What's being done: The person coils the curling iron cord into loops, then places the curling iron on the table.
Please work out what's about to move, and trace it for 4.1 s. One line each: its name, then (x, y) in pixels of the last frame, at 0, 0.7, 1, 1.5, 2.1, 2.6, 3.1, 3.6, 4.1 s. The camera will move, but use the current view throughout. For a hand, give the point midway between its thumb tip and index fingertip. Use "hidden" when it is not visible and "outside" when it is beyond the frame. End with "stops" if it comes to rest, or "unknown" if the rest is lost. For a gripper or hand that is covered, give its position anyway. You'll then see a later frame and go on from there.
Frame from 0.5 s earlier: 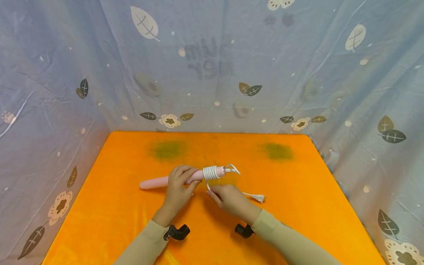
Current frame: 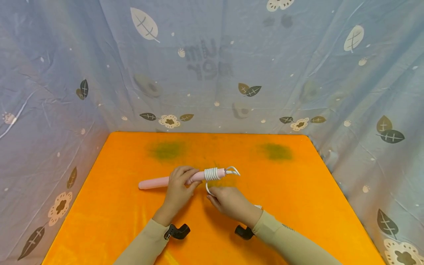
pink curling iron with white cord: (187, 178) (187, 186) (187, 189) (189, 194) (192, 199) (193, 192) (190, 181) (189, 179) (189, 177)
left hand: (201, 178) (204, 188) (205, 193) (208, 199) (209, 205) (208, 196) (205, 182) (203, 178) (203, 176)
right hand: (212, 200) (212, 200) (215, 198) (221, 187) (224, 179) (224, 182) (212, 184) (214, 198) (211, 199)

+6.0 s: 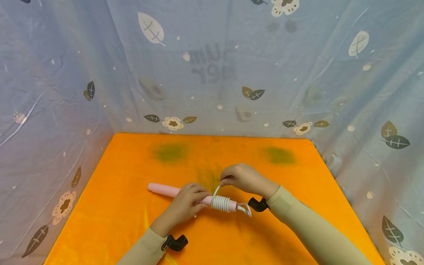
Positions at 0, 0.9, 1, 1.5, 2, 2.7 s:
pink curling iron with white cord: (193, 197) (195, 181) stops
left hand: (210, 203) (211, 182) (211, 179) (215, 176) (203, 174) (203, 175)

